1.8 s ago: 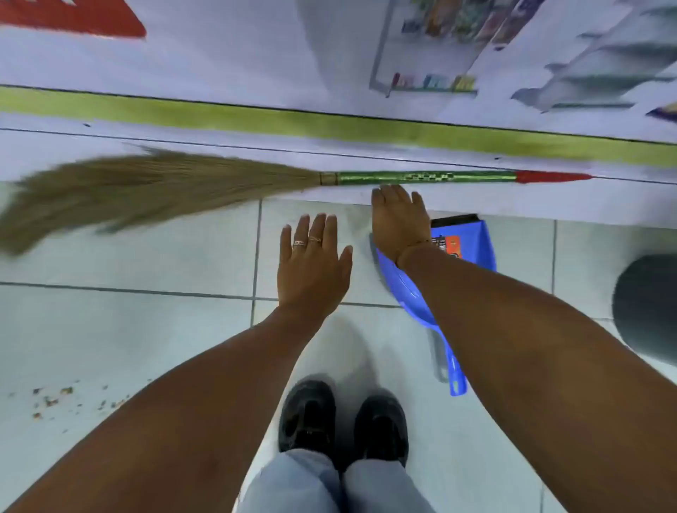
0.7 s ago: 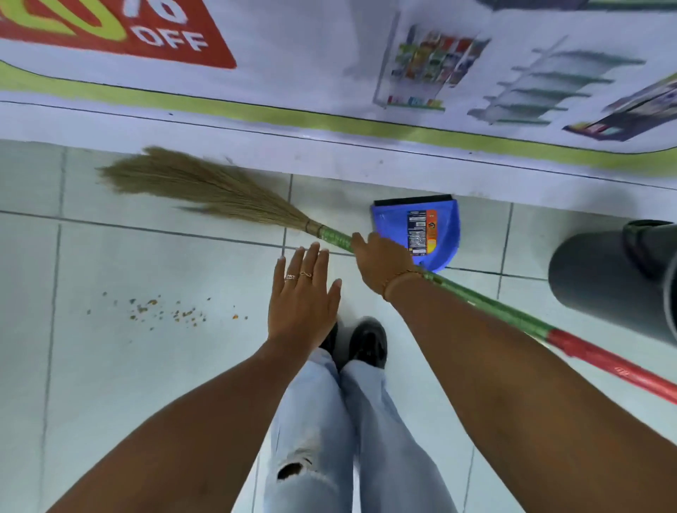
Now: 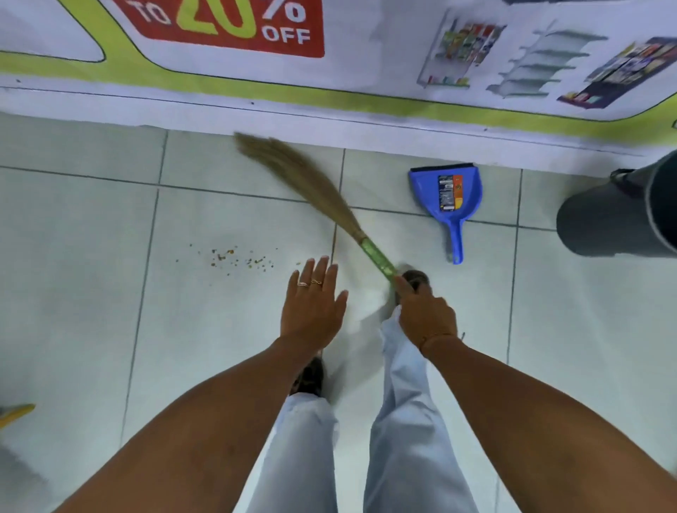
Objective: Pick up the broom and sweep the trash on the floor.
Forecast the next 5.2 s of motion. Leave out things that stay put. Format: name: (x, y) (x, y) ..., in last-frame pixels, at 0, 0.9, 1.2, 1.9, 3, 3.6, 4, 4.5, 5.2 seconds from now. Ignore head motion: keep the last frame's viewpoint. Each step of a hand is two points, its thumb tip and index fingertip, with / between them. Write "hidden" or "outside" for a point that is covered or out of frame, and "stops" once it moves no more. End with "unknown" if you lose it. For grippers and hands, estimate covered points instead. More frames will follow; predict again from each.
grass broom with green and red handle: (357, 233) (354, 421) (307, 465) (252, 449) (226, 433) (212, 421) (195, 426) (244, 368) (162, 370)
left hand: (343, 292)/(330, 263) (267, 477)/(257, 442) (269, 497)/(262, 451) (189, 492)/(181, 453) (192, 472)/(188, 436) (173, 469)/(169, 428) (168, 476)/(164, 437) (191, 438)/(183, 407) (179, 407)/(173, 378)
right hand: (405, 299)/(394, 275) (386, 467)/(389, 438) (339, 499)/(343, 478) (298, 500)/(308, 460) (273, 464)/(282, 440) (261, 455)/(275, 421) (247, 460)/(257, 432) (291, 391)/(300, 375) (237, 418)/(243, 383)

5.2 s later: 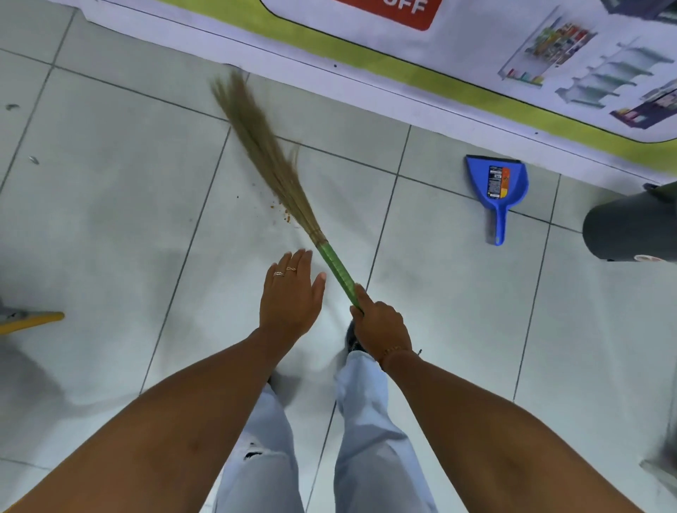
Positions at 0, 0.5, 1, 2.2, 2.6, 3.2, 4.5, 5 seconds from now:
grass broom with green and red handle: (317, 237) (181, 323) (243, 297) (282, 300) (309, 221) (384, 119) (376, 241) (383, 247)
left hand: (320, 276)/(305, 257) (167, 335)/(158, 324) (185, 337)/(179, 321) (221, 318)/(214, 295) (279, 259)/(269, 237) (361, 164)/(341, 156) (331, 237)/(317, 221) (341, 276)/(327, 256)
right hand: (355, 304)/(355, 279) (228, 374)/(224, 355) (264, 353)/(269, 343) (306, 367)/(306, 340) (352, 301)/(344, 268) (438, 145)/(425, 138) (415, 286)/(409, 276) (422, 326)/(416, 297)

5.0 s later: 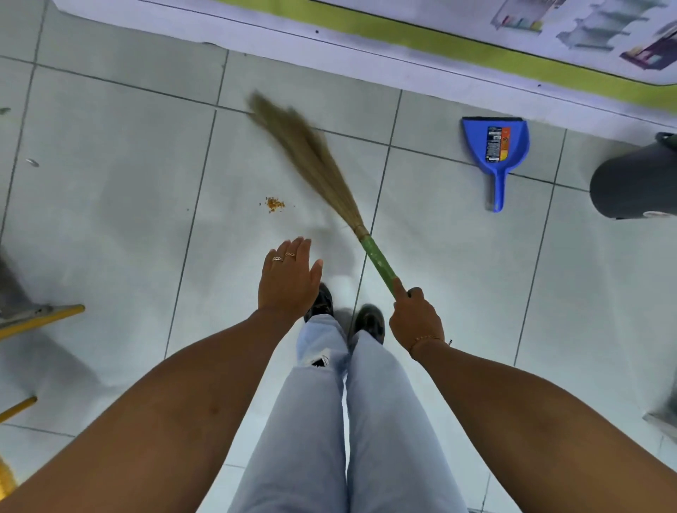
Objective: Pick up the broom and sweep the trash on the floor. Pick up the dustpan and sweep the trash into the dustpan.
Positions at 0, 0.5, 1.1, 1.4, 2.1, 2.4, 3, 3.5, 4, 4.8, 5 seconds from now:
grass broom with green and red handle: (360, 230) (363, 296) (430, 242) (598, 220) (648, 209) (580, 240) (545, 253) (541, 254) (584, 232) (584, 251) (522, 260)
blue plastic dustpan: (497, 146) (497, 146) (497, 146) (497, 146) (497, 146) (497, 146) (496, 146) (508, 151) (524, 157) (540, 179) (464, 199)
left hand: (316, 262)/(303, 243) (325, 311)/(312, 294) (369, 283)/(354, 267) (503, 241)/(485, 219) (614, 203)/(600, 190) (550, 199)/(537, 188) (508, 193)/(492, 174) unknown
right hand: (400, 305)/(395, 276) (392, 343)/(391, 330) (475, 323)/(477, 294) (614, 313)/(618, 288) (658, 265)/(655, 258) (593, 289)/(591, 297) (551, 291)/(551, 295) (548, 291)/(548, 292) (594, 277)/(589, 276) (600, 317)/(589, 291) (534, 316)/(529, 301)

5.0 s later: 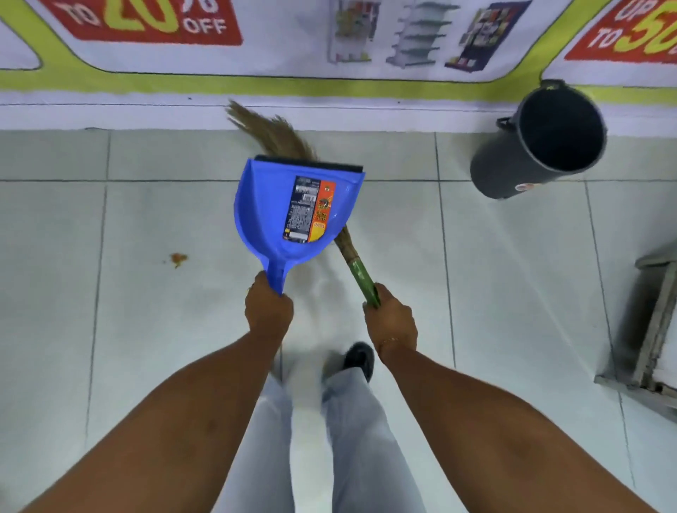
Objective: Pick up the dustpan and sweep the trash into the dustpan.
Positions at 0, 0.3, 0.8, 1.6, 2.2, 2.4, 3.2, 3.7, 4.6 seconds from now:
grass broom with green and red handle: (349, 253) (256, 264) (210, 272) (236, 290) (250, 311) (247, 322) (239, 323) (241, 306) (228, 322)
blue plastic dustpan: (295, 210) (175, 262) (142, 305) (164, 308) (157, 308) (156, 307) (151, 319) (142, 329) (140, 332)
pile of orange-brown crumbs: (178, 258) (178, 258) (178, 258) (178, 258) (174, 267) (160, 291) (158, 299) (146, 308) (143, 315)
left hand: (277, 298)/(274, 284) (157, 345)/(148, 333) (135, 374)/(129, 363) (159, 353)/(150, 346) (146, 348)/(133, 338) (146, 343)/(133, 333) (139, 360)/(127, 349) (132, 376)/(117, 363) (134, 378)/(118, 367)
right hand: (370, 303)/(370, 290) (265, 307)/(280, 311) (228, 300)/(242, 301) (241, 302)/(245, 293) (247, 315)/(251, 303) (245, 326)/(247, 314) (234, 325)/(239, 316) (237, 309)/(241, 301) (225, 324)/(228, 316)

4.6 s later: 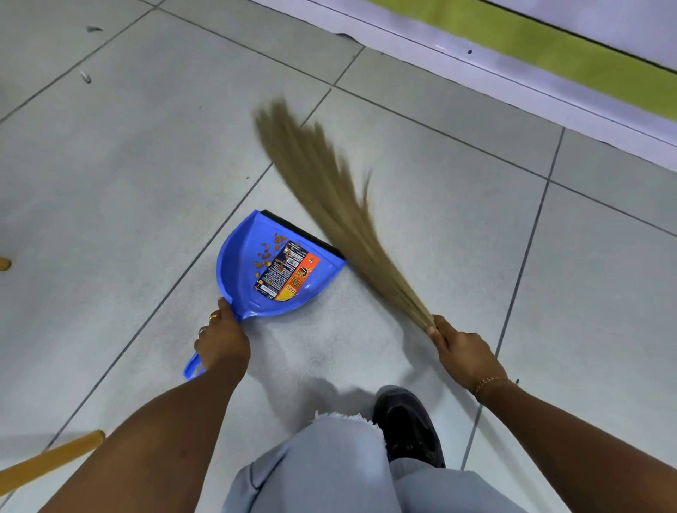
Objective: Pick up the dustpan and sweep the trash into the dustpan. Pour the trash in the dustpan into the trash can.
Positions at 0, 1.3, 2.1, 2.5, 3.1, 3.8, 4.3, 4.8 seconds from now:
blue plastic dustpan: (275, 268) hidden hidden hidden outside outside outside outside
pile of orange-brown crumbs: (268, 256) outside outside outside outside hidden hidden hidden

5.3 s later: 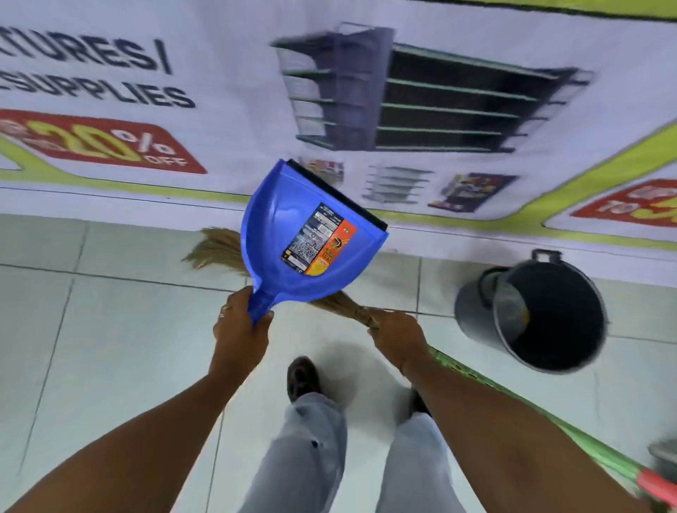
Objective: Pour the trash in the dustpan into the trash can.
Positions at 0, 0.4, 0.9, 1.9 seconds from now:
grass broom with green and red handle: (363, 315) (277, 226) (284, 224) (294, 227)
blue plastic dustpan: (306, 237) (236, 229) (229, 259) (323, 272)
left hand: (263, 314)/(250, 295) (229, 298)/(224, 292) (237, 309)/(230, 305) (322, 309)/(311, 302)
right hand: (365, 322)/(359, 305) (295, 243)/(291, 238) (315, 228)/(309, 222) (354, 266)/(353, 254)

